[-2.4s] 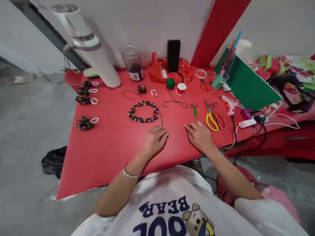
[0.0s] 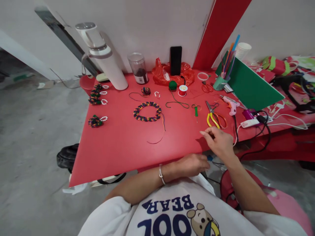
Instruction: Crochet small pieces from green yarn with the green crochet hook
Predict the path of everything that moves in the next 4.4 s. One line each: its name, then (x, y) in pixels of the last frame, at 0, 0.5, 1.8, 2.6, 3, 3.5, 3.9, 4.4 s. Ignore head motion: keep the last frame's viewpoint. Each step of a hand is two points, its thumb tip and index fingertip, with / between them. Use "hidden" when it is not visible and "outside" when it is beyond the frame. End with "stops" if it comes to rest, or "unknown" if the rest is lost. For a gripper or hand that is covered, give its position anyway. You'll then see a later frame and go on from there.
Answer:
multicolored crocheted ring: (147, 111) (147, 111) (146, 111) (140, 108) stops
short orange yarn scrap: (196, 106) (196, 106) (196, 106) (196, 106) (196, 106) (196, 106) (192, 104) (188, 102)
left hand: (208, 170)/(209, 174) (161, 120)/(160, 127) (151, 120)/(155, 119) (158, 119)/(158, 113) (156, 117)/(156, 116) (163, 115)/(167, 125) (167, 119)/(166, 119) (165, 121)/(169, 120)
right hand: (202, 132)/(205, 134) (173, 120)/(176, 127) (165, 120)/(165, 121) (168, 112)/(166, 113) (166, 106)/(168, 104) (162, 125)/(162, 128) (183, 108)/(182, 111) (190, 100)/(187, 100)

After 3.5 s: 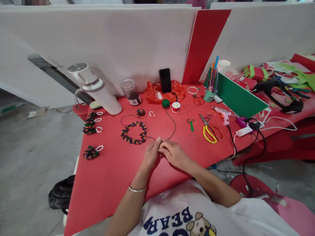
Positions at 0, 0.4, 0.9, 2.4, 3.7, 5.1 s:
green yarn ball: (166, 104) (166, 104) (166, 104) (166, 104) (166, 104) (162, 126)
short orange yarn scrap: (190, 121) (187, 119) (182, 117) (153, 105) hidden (161, 110)
left hand: (160, 138)/(165, 147) (164, 141)/(163, 140) (162, 142)/(166, 141) (162, 141)/(165, 140) (160, 140)/(163, 138) (157, 136)/(154, 128)
right hand: (160, 148)/(160, 152) (178, 126)/(178, 128) (184, 116)/(181, 116) (153, 102)/(150, 101) (150, 106)/(148, 106) (161, 132)/(155, 124)

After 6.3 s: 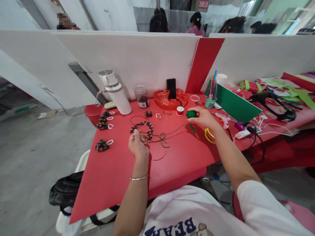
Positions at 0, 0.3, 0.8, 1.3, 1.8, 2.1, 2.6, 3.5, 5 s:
green yarn ball: (191, 115) (169, 113) (174, 111) stops
left hand: (137, 129)/(140, 138) (149, 127)/(154, 137) (165, 133)/(164, 138) (163, 136)/(164, 139) (164, 137)/(164, 141) (163, 132)/(161, 140) (165, 134)/(162, 139) (163, 133)/(162, 137) (160, 136)/(162, 138)
right hand: (188, 119)/(187, 110) (169, 116)/(164, 112) (166, 136)/(165, 139) (174, 128)/(169, 118) (180, 120)/(178, 120) (166, 136)/(161, 133) (165, 135)/(163, 137) (166, 132)/(162, 133) (165, 138)/(162, 139)

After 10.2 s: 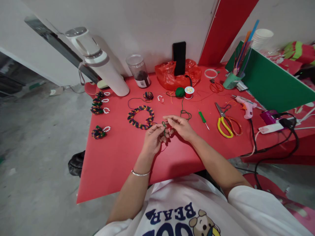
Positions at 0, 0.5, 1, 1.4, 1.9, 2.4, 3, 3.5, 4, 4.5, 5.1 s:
left hand: (166, 127)/(164, 127) (160, 124)/(157, 126) (168, 127)/(166, 129) (167, 127)/(165, 127) (163, 125)/(159, 127) (166, 126)/(164, 128) (165, 125)/(163, 127) (166, 126)/(164, 128) (168, 128)/(164, 128) (169, 130)/(163, 126) (168, 129)/(164, 124)
right hand: (167, 121)/(163, 120) (163, 132)/(164, 133) (165, 125)/(165, 128) (166, 124)/(165, 127) (165, 131)/(165, 134) (166, 126)/(162, 122) (168, 126)/(164, 119) (168, 131)/(162, 123) (165, 127)/(163, 129) (166, 125)/(166, 128) (167, 123)/(168, 126)

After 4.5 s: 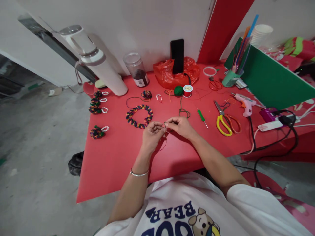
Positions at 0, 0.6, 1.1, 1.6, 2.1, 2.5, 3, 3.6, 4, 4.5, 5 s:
green crochet hook: (201, 116) (201, 116) (201, 116) (201, 116) (201, 116) (198, 116) (193, 117) (179, 124) (180, 125) (182, 118) (181, 122)
left hand: (168, 129)/(162, 125) (167, 128)/(162, 123) (165, 126)/(164, 128) (161, 124)/(159, 125) (165, 126)/(164, 125) (167, 126)/(166, 126) (166, 126)/(166, 126) (162, 124)/(162, 124) (162, 123)/(162, 124) (169, 127)/(169, 128) (168, 126)/(166, 126)
right hand: (165, 124)/(165, 127) (166, 122)/(166, 125) (164, 125)/(159, 126) (164, 129)/(157, 120) (171, 115)/(167, 114) (197, 114)/(196, 112) (194, 121)/(193, 122) (182, 125)/(173, 122) (182, 121)/(174, 122) (178, 119)/(179, 112) (176, 122)/(176, 120)

